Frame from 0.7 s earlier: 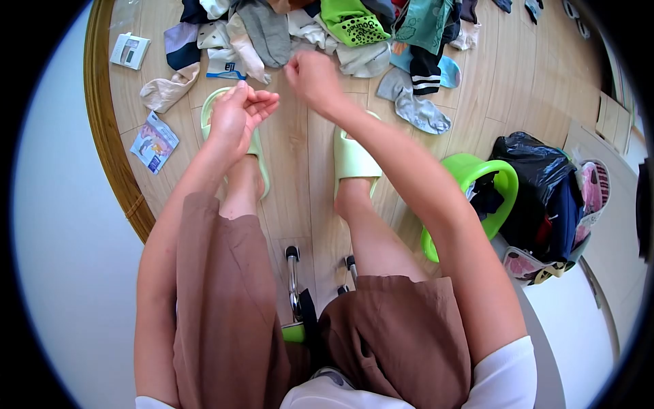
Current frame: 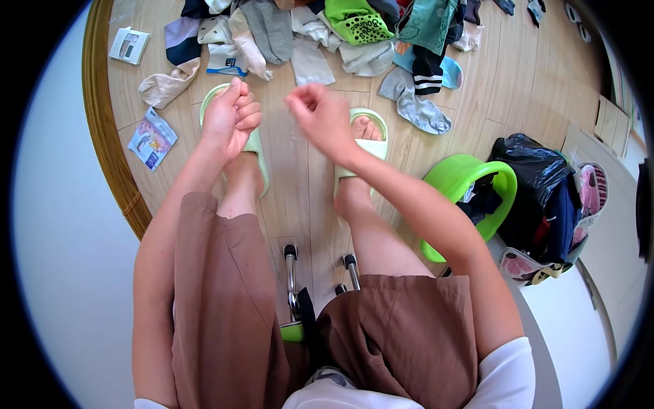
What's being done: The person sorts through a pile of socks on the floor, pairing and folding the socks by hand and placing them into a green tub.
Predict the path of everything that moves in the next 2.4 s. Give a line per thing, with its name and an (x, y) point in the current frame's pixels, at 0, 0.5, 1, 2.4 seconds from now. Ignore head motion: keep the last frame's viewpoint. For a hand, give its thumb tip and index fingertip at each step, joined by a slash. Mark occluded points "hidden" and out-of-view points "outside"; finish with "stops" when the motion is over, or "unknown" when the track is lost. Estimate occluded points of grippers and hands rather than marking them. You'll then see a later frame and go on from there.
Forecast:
left hand: (236, 77)/(243, 90) (252, 86)/(260, 104) (150, 147)/(159, 157) (167, 161)/(166, 159)
right hand: (290, 101)/(294, 99) (271, 132)/(274, 129) (284, 116)/(286, 109) (277, 115)/(276, 108)

